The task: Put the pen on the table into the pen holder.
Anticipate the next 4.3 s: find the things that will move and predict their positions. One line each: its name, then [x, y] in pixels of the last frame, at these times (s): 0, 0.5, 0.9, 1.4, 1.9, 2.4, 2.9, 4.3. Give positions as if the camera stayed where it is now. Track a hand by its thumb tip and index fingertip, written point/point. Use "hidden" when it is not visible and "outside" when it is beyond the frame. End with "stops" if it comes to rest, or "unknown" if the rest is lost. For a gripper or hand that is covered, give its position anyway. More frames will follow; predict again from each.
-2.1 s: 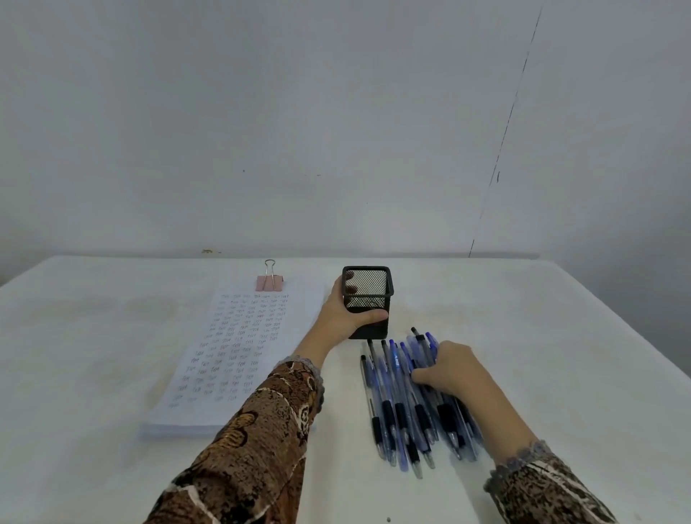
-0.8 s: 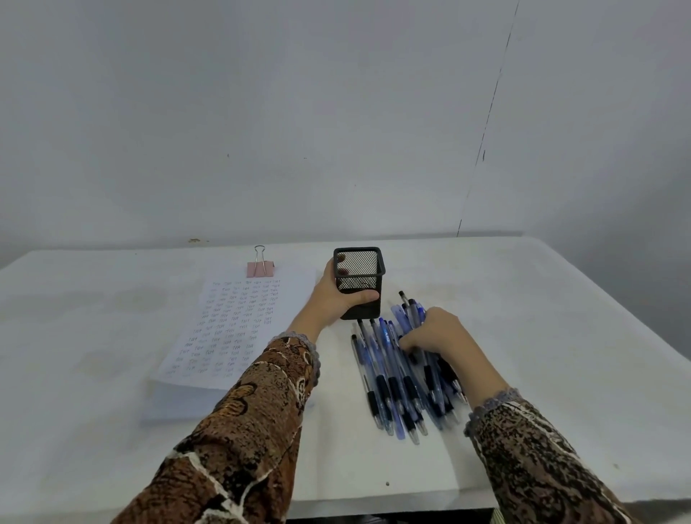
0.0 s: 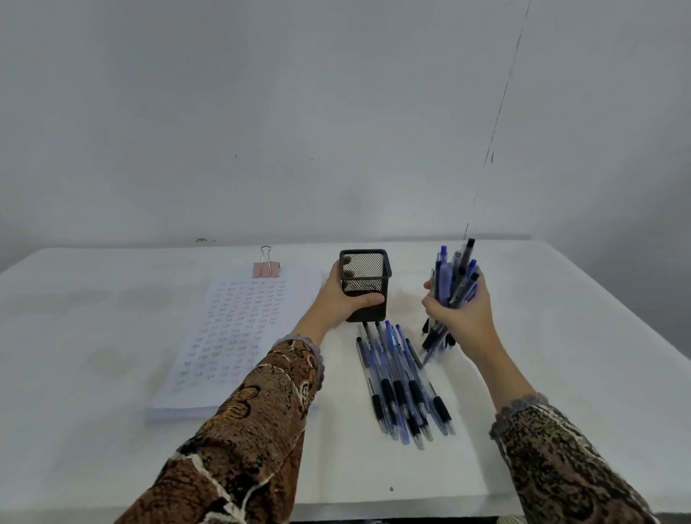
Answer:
bunch of blue and black pens: [449, 299] [449, 288] [445, 282] [401, 175] [365, 232] [356, 246] [357, 250] [360, 252]
right hand: [427, 300]/[442, 271] [431, 305]/[437, 286] [426, 309]/[429, 298] [389, 196]/[400, 187] [354, 260]/[364, 244] [355, 235]/[357, 219] [358, 236]/[360, 227] [353, 371]/[404, 345]

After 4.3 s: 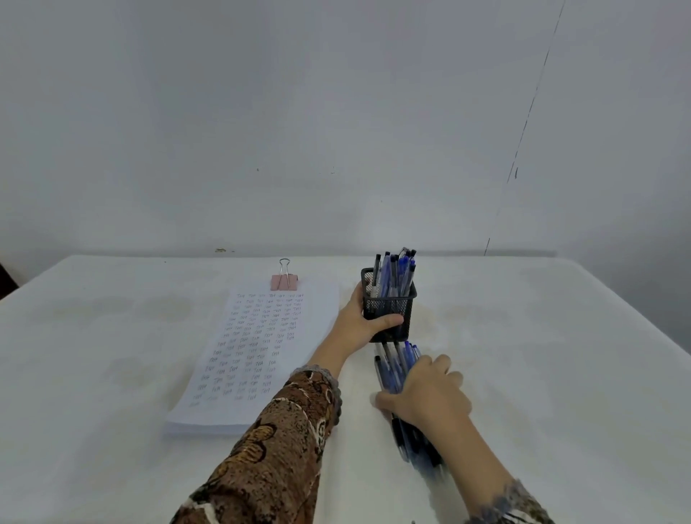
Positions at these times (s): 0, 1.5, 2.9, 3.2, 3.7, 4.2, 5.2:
bunch of blue and black pens: [408, 402] [427, 343] [376, 257] [381, 250] [383, 275] [383, 278] [379, 287]
left hand: [402, 316]/[383, 283] [410, 319]/[372, 274] [361, 264]/[346, 249] [383, 222]/[379, 204] [395, 245]/[389, 217] [393, 266]/[381, 235] [372, 277]/[374, 264]
right hand: [372, 392]/[425, 366] [400, 349]/[411, 312] [357, 258]/[370, 234] [370, 238]/[368, 246] [395, 212]/[387, 198] [385, 230]/[375, 236] [390, 196]/[387, 194]

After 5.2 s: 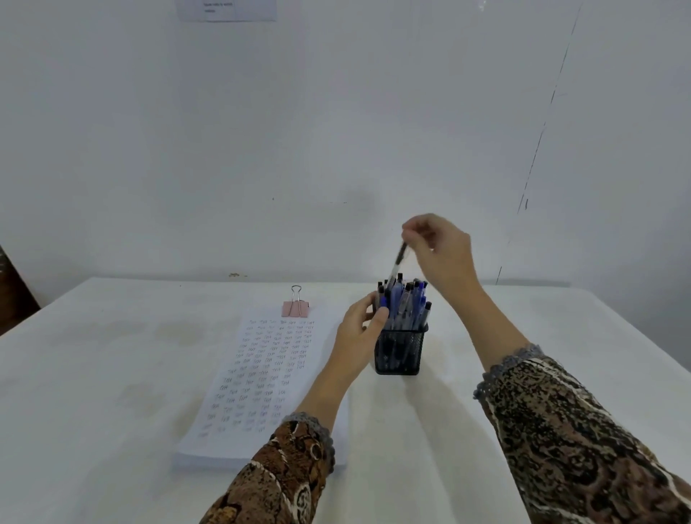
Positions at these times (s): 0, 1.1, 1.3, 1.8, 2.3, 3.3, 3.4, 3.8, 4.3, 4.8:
bunch of blue and black pens: [410, 318] [410, 318] [410, 318] [410, 318] [410, 318] [410, 318] [410, 318] [410, 318] [402, 307] [395, 303]
bunch of blue and black pens: [391, 318] [391, 318] [391, 318] [391, 318] [391, 318] [391, 318] [391, 318] [391, 318] [382, 310] [377, 305]
black mesh pen holder: [399, 341] [399, 341] [399, 341] [399, 341] [399, 341] [399, 341] [399, 341] [397, 342] [392, 332] [388, 327]
left hand: [383, 308]/[385, 295] [386, 302]/[394, 288] [396, 297]/[378, 279] [382, 297]/[385, 278] [382, 292]/[385, 271] [381, 294]/[385, 292] [377, 296]/[381, 295] [372, 320]/[401, 314] [370, 313]/[395, 310] [366, 313]/[388, 309]
right hand: [402, 230]/[399, 228] [378, 292]/[382, 293] [390, 264]/[386, 257] [397, 280]/[400, 280] [402, 272]/[403, 259] [390, 284]/[383, 266] [390, 286]/[381, 274] [428, 315]/[397, 310] [408, 309]/[381, 304] [405, 312]/[382, 305]

